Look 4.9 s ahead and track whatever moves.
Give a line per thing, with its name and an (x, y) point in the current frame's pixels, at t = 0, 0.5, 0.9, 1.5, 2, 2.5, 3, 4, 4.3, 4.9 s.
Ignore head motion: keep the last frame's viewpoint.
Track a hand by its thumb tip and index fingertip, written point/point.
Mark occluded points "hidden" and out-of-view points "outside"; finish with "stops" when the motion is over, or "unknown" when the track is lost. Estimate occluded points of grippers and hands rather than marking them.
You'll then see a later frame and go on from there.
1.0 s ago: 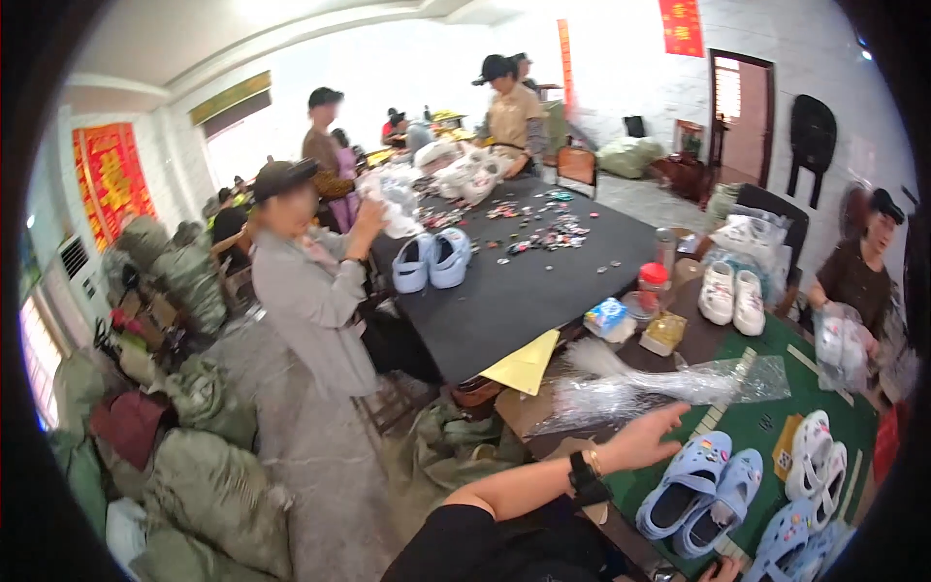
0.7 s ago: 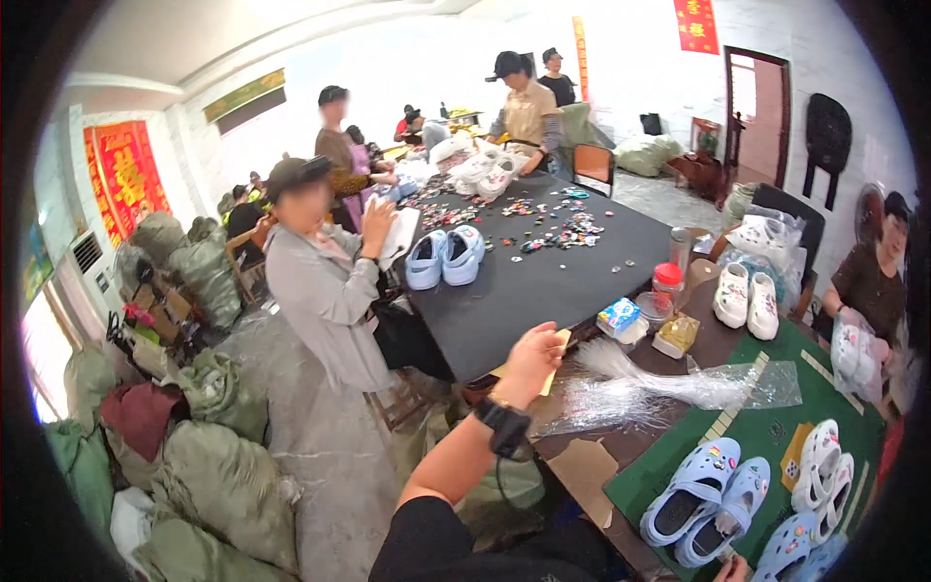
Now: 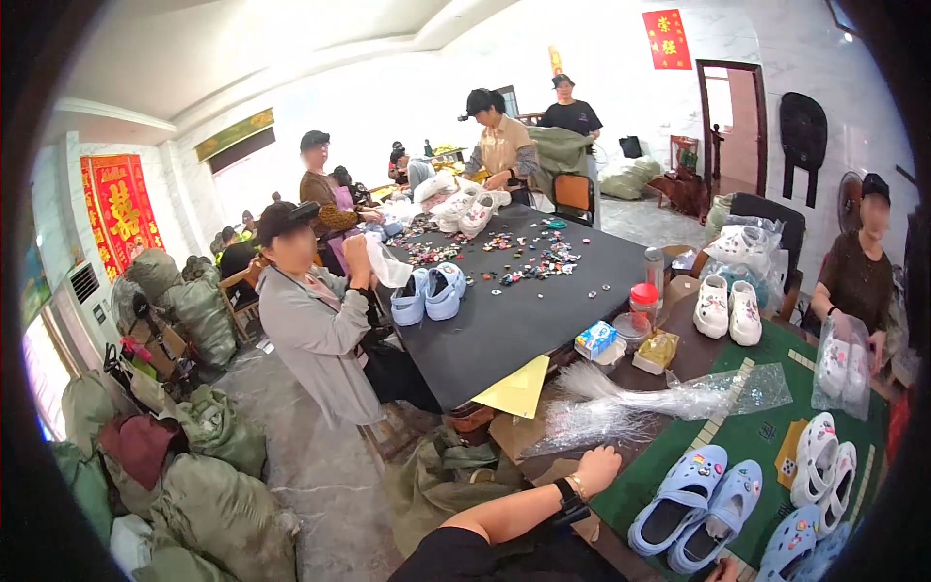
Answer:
thin clear plastic tag fastener: hidden hidden hidden (636, 414) (636, 400) (610, 422) (627, 421) (553, 403) (555, 409) hidden
left hand: (613, 470)/(613, 465) (610, 456)/(610, 454) (611, 447)/(610, 445) (639, 419)/(641, 417) (638, 406)/(642, 403) (604, 432)/(608, 432) (628, 427)/(627, 425) (549, 405)/(545, 399) (544, 416)/(539, 414) (554, 405)/(546, 405)
right hand: (715, 567)/(724, 560) (720, 567)/(729, 559) (716, 569)/(720, 564) (714, 571)/(726, 562) (710, 574)/(712, 571) (712, 576)/(713, 573) (713, 578)/(714, 574) (714, 578)/(715, 574) (718, 579)/(719, 575) (699, 568)/(703, 562)

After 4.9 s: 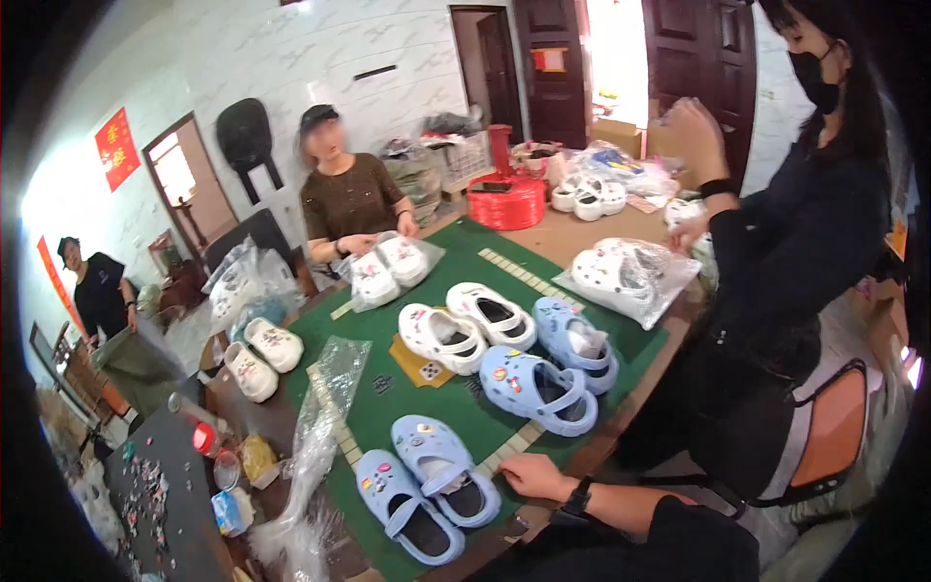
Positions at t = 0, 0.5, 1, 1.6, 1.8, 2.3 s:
left hand: (298, 563)/(297, 569) outside outside outside (282, 572)/(284, 575) (299, 550)/(295, 549)
right hand: (507, 474)/(501, 470) (504, 474)/(500, 469) (521, 452)/(521, 452) (517, 455)/(513, 444) (527, 450)/(526, 449) (503, 461)/(497, 455)

